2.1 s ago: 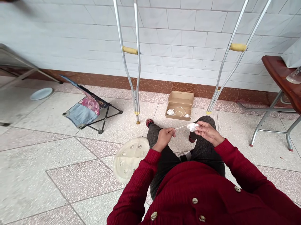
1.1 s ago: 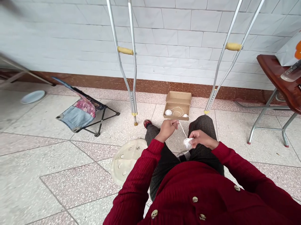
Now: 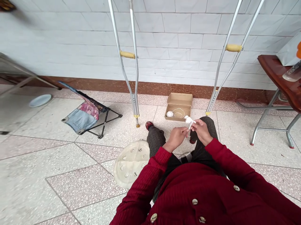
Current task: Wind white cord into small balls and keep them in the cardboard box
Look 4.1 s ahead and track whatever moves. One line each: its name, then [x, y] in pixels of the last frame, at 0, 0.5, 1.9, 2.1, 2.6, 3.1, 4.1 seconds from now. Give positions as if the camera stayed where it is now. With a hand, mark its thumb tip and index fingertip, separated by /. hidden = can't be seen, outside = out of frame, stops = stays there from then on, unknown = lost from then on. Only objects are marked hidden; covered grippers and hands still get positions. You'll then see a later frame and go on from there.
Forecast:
white cord ball: [189, 121] [187, 137] [185, 142] [188, 124] [185, 137] [182, 144] [183, 125]
left hand: [188, 131]/[189, 136] [186, 131]/[184, 136] [184, 131]/[182, 134] [187, 133]/[186, 138] [183, 133]/[181, 137] [182, 132]/[182, 136] [185, 132]/[186, 137]
right hand: [191, 123]/[194, 123] [189, 137]/[193, 136] [187, 141]/[190, 138] [189, 126]/[193, 125] [187, 137]/[191, 135] [184, 143]/[186, 141] [186, 126]/[189, 126]

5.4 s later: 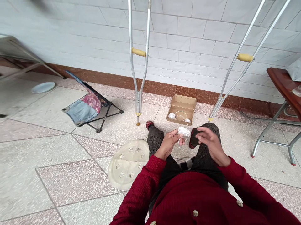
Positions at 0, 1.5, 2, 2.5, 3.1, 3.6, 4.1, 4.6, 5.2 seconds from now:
white cord ball: [183, 132] [185, 141] [186, 142] [186, 129] [187, 131] [185, 149] [191, 126] [186, 149] [185, 149]
left hand: [183, 134]/[186, 133] [185, 144]/[187, 143] [185, 145]/[188, 143] [185, 132]/[187, 134] [188, 137]/[190, 135] [183, 139]/[180, 144] [185, 140]/[184, 147] [185, 136]/[184, 141] [181, 138]/[181, 142]

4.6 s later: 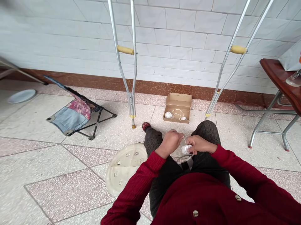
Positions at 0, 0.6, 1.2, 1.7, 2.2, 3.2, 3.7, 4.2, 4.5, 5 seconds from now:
white cord ball: [186, 149] [184, 150] [188, 126] [188, 134] [183, 153] [188, 126] [183, 143] [188, 126] [186, 135] [189, 129]
right hand: [186, 151]/[188, 146] [189, 149]/[188, 145] [189, 127]/[192, 126] [186, 136]/[190, 135] [186, 151]/[187, 147] [189, 128]/[192, 128] [186, 145]/[187, 142] [188, 130]/[190, 129] [189, 139]/[189, 136] [189, 132]/[192, 132]

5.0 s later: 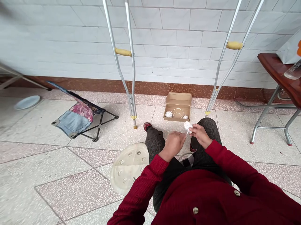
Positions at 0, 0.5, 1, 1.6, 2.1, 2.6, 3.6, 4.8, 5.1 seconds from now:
white cord ball: [188, 126] [185, 144] [183, 147] [184, 137] [186, 128] [184, 149] [185, 133] [184, 151] [189, 128]
left hand: [186, 136]/[184, 139] [181, 133]/[179, 136] [180, 136]/[181, 139] [184, 137]/[184, 139] [184, 138]/[183, 141] [181, 134]/[180, 137] [181, 140]/[180, 145] [182, 135]/[181, 138] [186, 141]/[184, 146]
right hand: [188, 129]/[191, 129] [186, 145]/[188, 144] [186, 147]/[187, 145] [188, 139]/[187, 136] [186, 132]/[190, 131] [187, 150]/[186, 145] [187, 136]/[185, 131] [187, 150]/[185, 147] [190, 130]/[193, 129]

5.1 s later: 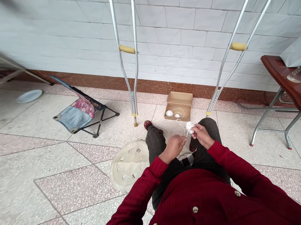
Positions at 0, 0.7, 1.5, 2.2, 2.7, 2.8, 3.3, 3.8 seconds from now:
white cord ball: [190, 127] [189, 127] [189, 127] [191, 126] [187, 145] [189, 136] [184, 149] [190, 123]
left hand: [187, 139]/[185, 145] [186, 140]/[185, 144] [186, 139]/[184, 143] [186, 138]/[186, 142] [183, 135]/[182, 138] [185, 135]/[183, 139] [181, 134]/[180, 137] [185, 139]/[184, 145]
right hand: [191, 129]/[194, 128] [191, 130]/[193, 129] [190, 130]/[192, 128] [191, 129]/[194, 128] [190, 146]/[190, 143] [190, 138]/[191, 136] [188, 147]/[186, 144] [191, 126]/[192, 126]

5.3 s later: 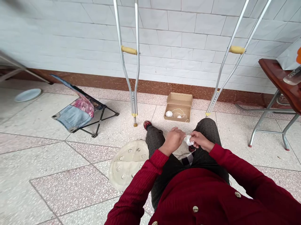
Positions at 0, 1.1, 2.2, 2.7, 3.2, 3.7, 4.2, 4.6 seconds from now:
white cord ball: [189, 140] [189, 131] [193, 129] [195, 129] [191, 136] [193, 139] [195, 127] [192, 140]
left hand: [185, 135]/[185, 138] [183, 136]/[184, 139] [180, 137]/[179, 143] [182, 141]/[181, 148] [184, 142]/[183, 148] [192, 134]/[191, 138] [192, 144]/[191, 151] [188, 140]/[188, 146]
right hand: [189, 139]/[190, 136] [189, 131]/[188, 130] [192, 128]/[192, 129] [193, 130]/[195, 128] [192, 137]/[189, 135] [193, 142]/[194, 136] [196, 129]/[196, 124] [195, 143]/[190, 138]

